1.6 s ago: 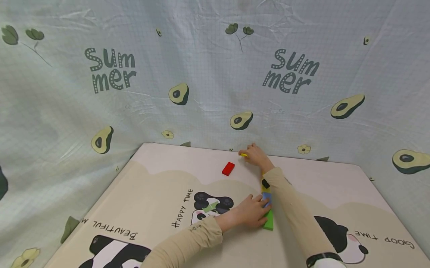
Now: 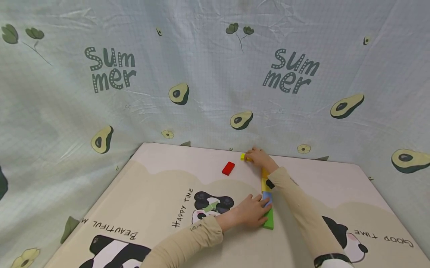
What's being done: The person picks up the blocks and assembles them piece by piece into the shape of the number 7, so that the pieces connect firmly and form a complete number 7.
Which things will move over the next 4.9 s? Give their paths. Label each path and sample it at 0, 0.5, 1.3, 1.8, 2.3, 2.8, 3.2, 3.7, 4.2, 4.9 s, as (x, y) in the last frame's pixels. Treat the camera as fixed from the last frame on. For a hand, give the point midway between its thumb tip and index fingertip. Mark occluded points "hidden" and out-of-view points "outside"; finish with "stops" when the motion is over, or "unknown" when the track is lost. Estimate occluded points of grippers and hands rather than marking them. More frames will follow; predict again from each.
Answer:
right hand: (245, 161) (246, 161) (248, 163) (244, 165) (237, 168) (227, 168) (222, 169) (221, 171) (224, 173) (225, 172)

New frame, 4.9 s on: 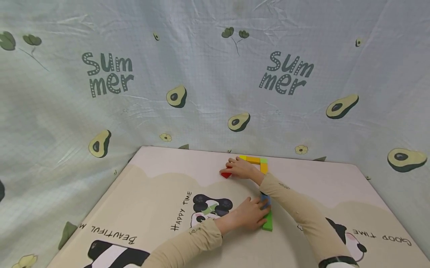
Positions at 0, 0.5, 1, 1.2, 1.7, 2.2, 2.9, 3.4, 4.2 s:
red rectangular block: (226, 173) (227, 173) (229, 169) (229, 166) (228, 159) (230, 155) (232, 158) stops
right hand: (223, 174) (225, 172) (227, 168) (228, 166) (226, 160) (229, 156) (231, 159) (234, 162) (235, 162)

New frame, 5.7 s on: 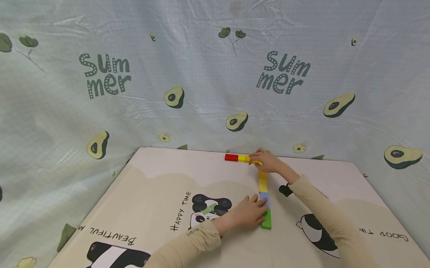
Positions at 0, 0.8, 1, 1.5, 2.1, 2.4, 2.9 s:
left hand: (264, 214) (262, 207) (255, 202) (226, 185) (247, 194) (253, 194) (256, 192)
right hand: (249, 165) (274, 176) (277, 178) (282, 180) (271, 192) (269, 194) (266, 194)

